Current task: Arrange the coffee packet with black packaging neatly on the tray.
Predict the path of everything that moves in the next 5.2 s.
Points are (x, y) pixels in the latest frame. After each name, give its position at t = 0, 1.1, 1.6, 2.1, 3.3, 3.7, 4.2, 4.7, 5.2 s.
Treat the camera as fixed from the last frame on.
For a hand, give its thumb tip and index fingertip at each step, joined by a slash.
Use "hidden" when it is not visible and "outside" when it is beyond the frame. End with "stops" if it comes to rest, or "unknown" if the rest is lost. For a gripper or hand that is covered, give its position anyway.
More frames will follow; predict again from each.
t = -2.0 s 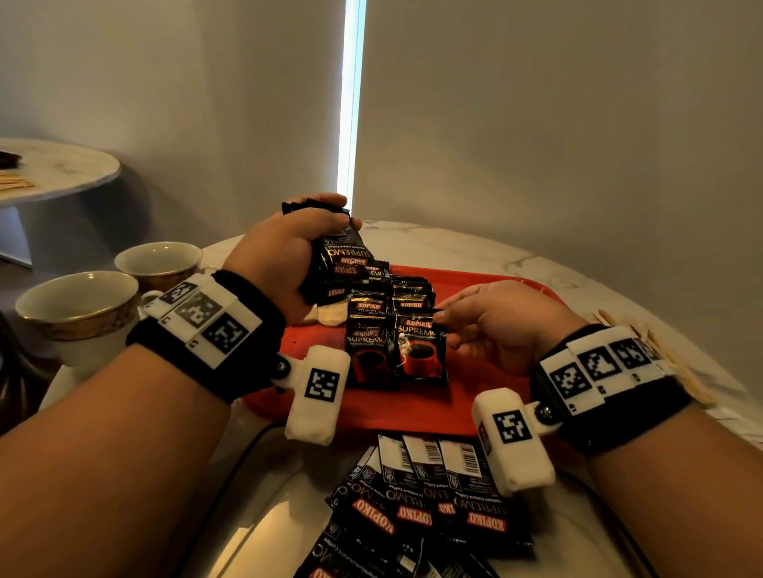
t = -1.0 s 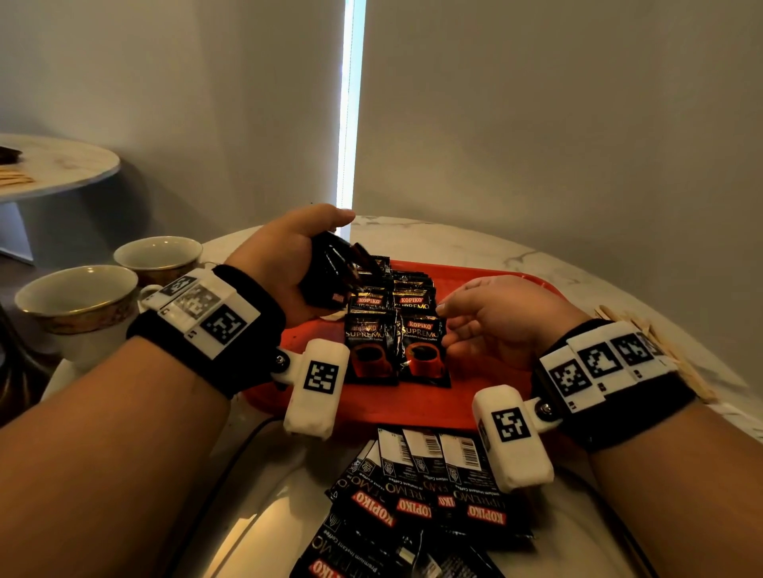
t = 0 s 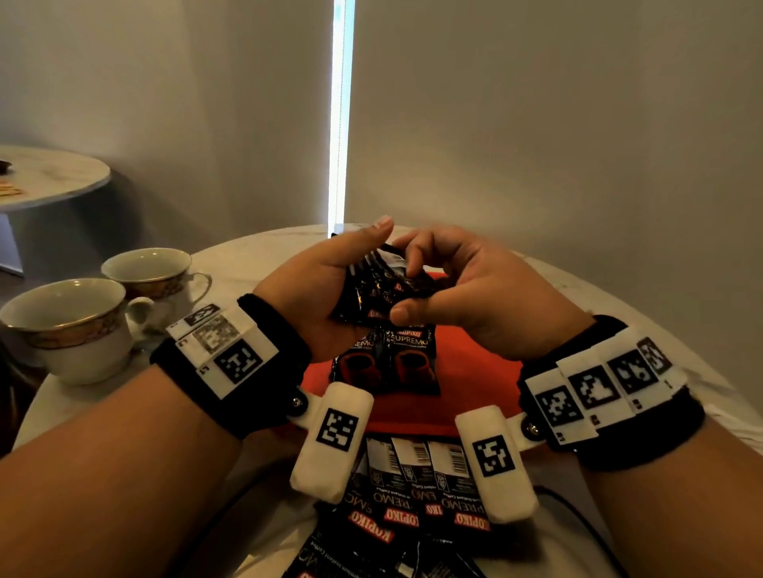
bunch of black coffee packets: (377, 287) (323, 265) (316, 289) (324, 296) (318, 296) (312, 244) (345, 254) (363, 273) (334, 260)
black Kopiko coffee packet: hidden (424, 241) (369, 356) (356, 362) (358, 369) stops
left hand: (391, 231)/(421, 264) (346, 233)/(356, 244) (345, 261)/(353, 276) (350, 269)/(357, 280) (347, 272)/(358, 285) (317, 213)/(335, 200) (356, 224)/(371, 233) (375, 235)/(392, 249) (364, 222)/(367, 221)
right hand: (392, 325)/(415, 278) (449, 231)/(452, 226) (398, 334)/(391, 325) (385, 338)/(376, 335) (388, 306)/(387, 310) (419, 270)/(416, 278) (424, 287)/(408, 243) (407, 299)/(396, 267) (457, 224)/(461, 223)

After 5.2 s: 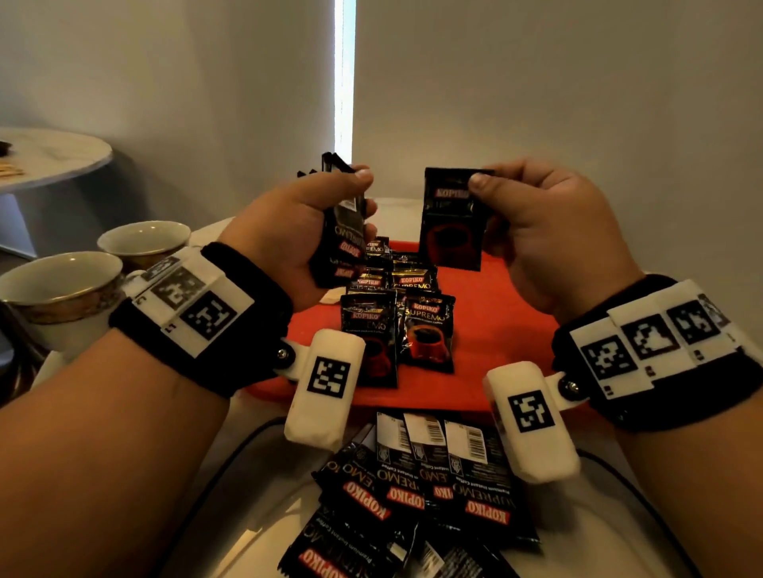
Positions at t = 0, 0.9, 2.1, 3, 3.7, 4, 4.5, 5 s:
bunch of black coffee packets: (340, 226) (359, 238) (314, 220) stops
black Kopiko coffee packet: (454, 218) (411, 249) (431, 339) (431, 343) (422, 355) stops
left hand: (371, 182)/(375, 184) (397, 211)/(405, 181) (335, 176)/(339, 182) stops
right hand: (473, 183)/(479, 182) (434, 212)/(425, 221) (448, 310)/(441, 302) (436, 328)/(455, 305) (430, 308)/(452, 303) (431, 332)/(448, 318) (437, 321)/(435, 318) (439, 322)/(434, 324)

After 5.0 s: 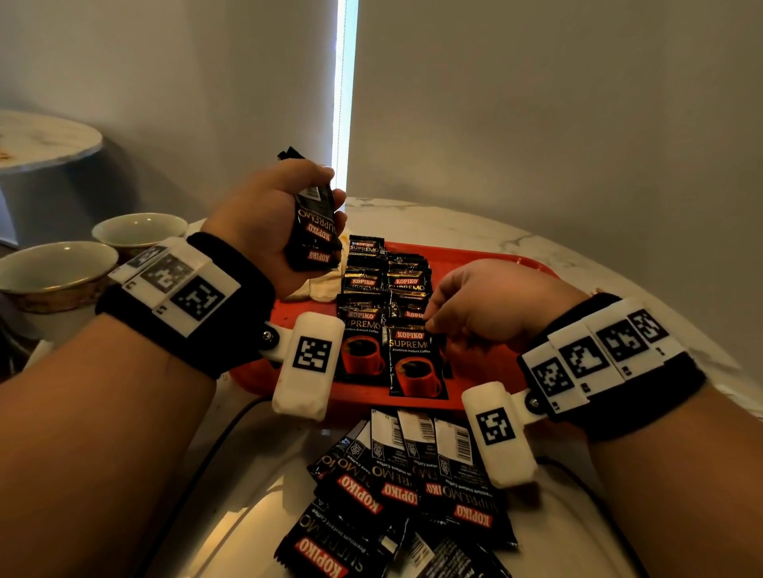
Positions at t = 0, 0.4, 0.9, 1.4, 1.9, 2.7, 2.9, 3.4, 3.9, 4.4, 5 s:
bunch of black coffee packets: (312, 219) (314, 219) (311, 256) (326, 258) (344, 280) (341, 288) (342, 286) (371, 288) (367, 284) (325, 234) (338, 231)
left hand: (336, 178)/(340, 187) (337, 176)/(342, 188) (360, 233)/(359, 234) (365, 226)/(369, 238) (389, 255)/(389, 273) (382, 264)/(376, 275) (383, 258)/(381, 270) (405, 255)/(409, 265) (399, 251)/(405, 257) (353, 175)/(359, 200) (340, 200)/(375, 190)
right hand: (432, 324)/(428, 326) (444, 311)/(441, 312) (444, 303)/(450, 309) (420, 323)/(422, 346) (420, 323)/(416, 338) (417, 324)/(418, 342) (424, 314)/(426, 326) (434, 295)/(432, 314) (425, 293)/(427, 306) (415, 317)/(408, 338) (416, 285)/(411, 257)

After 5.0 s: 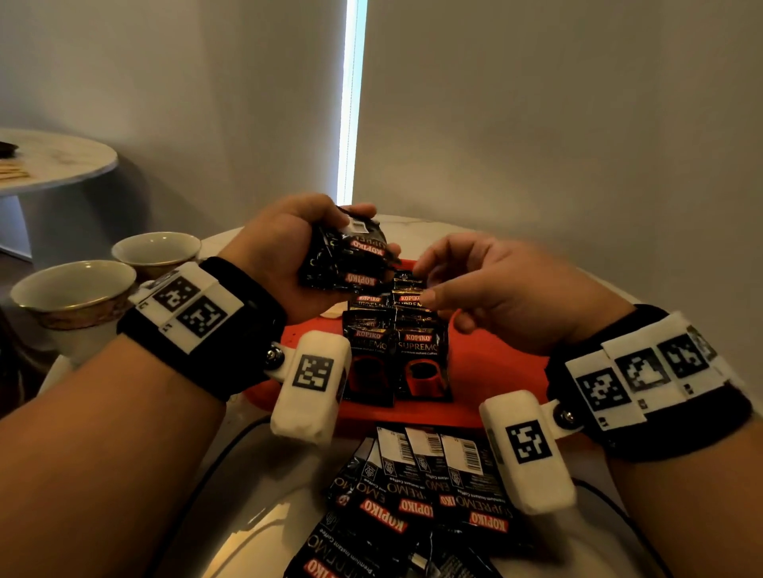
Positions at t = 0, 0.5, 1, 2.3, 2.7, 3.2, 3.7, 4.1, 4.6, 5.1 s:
bunch of black coffee packets: (346, 251) (356, 275) (352, 270) (315, 260) (314, 258) (342, 253) (371, 265) (364, 279) (344, 270) (337, 266)
black Kopiko coffee packet: hidden (388, 248) (414, 271) (362, 363) (368, 369) stops
black Kopiko coffee packet: hidden hidden hidden hidden hidden hidden hidden (388, 251) (453, 279) (429, 364)
left hand: (348, 222)/(381, 212) (373, 229)/(399, 232) (387, 231)/(404, 225) (336, 230)/(349, 227) (342, 217)/(350, 230) (340, 222)/(373, 216) (374, 223)/(409, 240) (381, 226)/(408, 246) (359, 218)/(379, 238) (353, 219)/(370, 235)
right hand: (422, 304)/(417, 277) (413, 270)/(402, 244) (432, 238)/(440, 244) (395, 335)/(382, 328) (400, 319)/(387, 309) (421, 276)/(411, 261) (409, 285)/(398, 245) (413, 269)/(405, 255) (478, 258)/(477, 248) (449, 336)/(443, 327)

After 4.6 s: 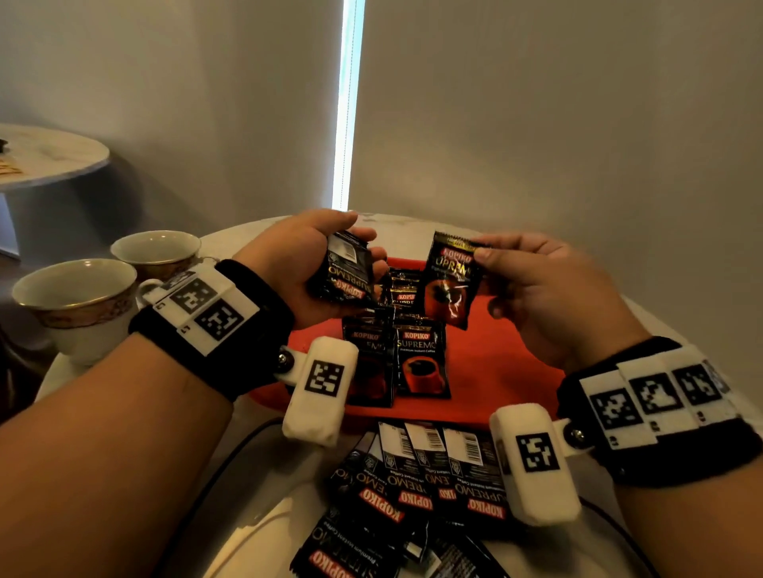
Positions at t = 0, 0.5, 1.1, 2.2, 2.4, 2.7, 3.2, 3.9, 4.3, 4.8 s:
bunch of black coffee packets: (345, 269) (338, 266) (338, 265) (402, 286) (412, 282) (424, 269) (409, 264) (376, 266) (384, 261) (377, 259)
black Kopiko coffee packet: (452, 279) (427, 362) (423, 367) (427, 380) stops
black Kopiko coffee packet: hidden hidden hidden hidden hidden hidden hidden (459, 254) (436, 307) (423, 307)
left hand: (360, 218)/(379, 238) (353, 219)/(370, 235) (355, 218)/(372, 236) (389, 199)/(439, 257) (401, 208)/(468, 279) (425, 241)/(462, 258) (417, 257)/(427, 257) (377, 248)/(402, 225) (440, 256)/(430, 258) (436, 261)/(415, 262)
right hand: (476, 258)/(475, 248) (447, 335)/(442, 325) (444, 339)/(442, 327) (432, 362)/(425, 272) (420, 338)/(436, 287) (422, 313)/(448, 268) (452, 305)/(434, 257) (486, 232)/(483, 225) (450, 263)/(450, 262) (440, 261)/(449, 267)

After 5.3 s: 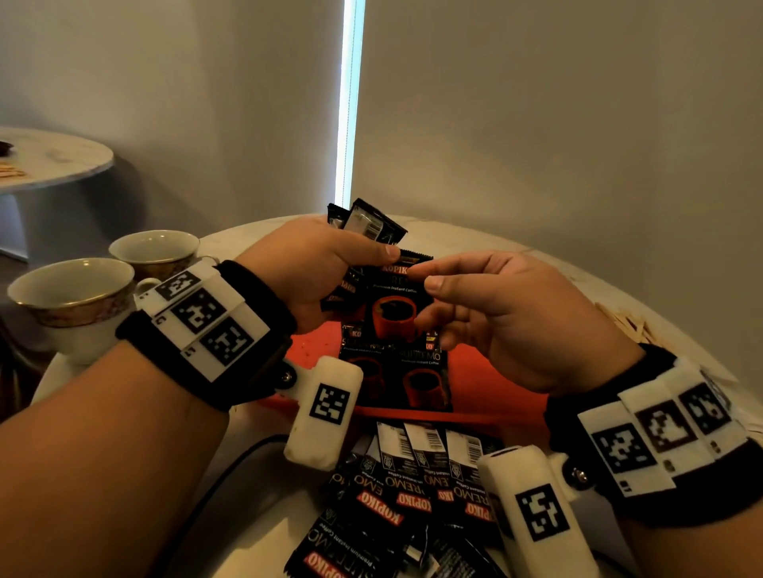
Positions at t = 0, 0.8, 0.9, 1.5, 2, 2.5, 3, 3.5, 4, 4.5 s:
bunch of black coffee packets: (355, 253) (354, 250) (341, 237) (323, 224) (320, 223) (324, 228) (324, 229) (375, 253) (391, 268) (360, 270)
black Kopiko coffee packet: (396, 298) (394, 295) (400, 288) (377, 326) (368, 363) stops
black Kopiko coffee packet: hidden hidden hidden hidden hidden hidden hidden hidden (396, 276) (466, 257)
left hand: (398, 255)/(388, 261) (378, 235)/(383, 249) (355, 217)/(369, 229) (331, 197)/(347, 211) (317, 199)/(344, 208) (322, 205)/(346, 213) (323, 208)/(346, 214) (384, 235)/(398, 245) (404, 251)/(416, 268) (396, 214)/(399, 247)
right hand: (429, 286)/(411, 277) (442, 268)/(420, 260) (448, 262)/(427, 255) (427, 286)/(398, 287) (399, 315)/(382, 316) (390, 328)/(380, 324) (402, 310)/(395, 308) (444, 288)/(432, 244) (422, 306)/(419, 264) (490, 220)/(491, 218)

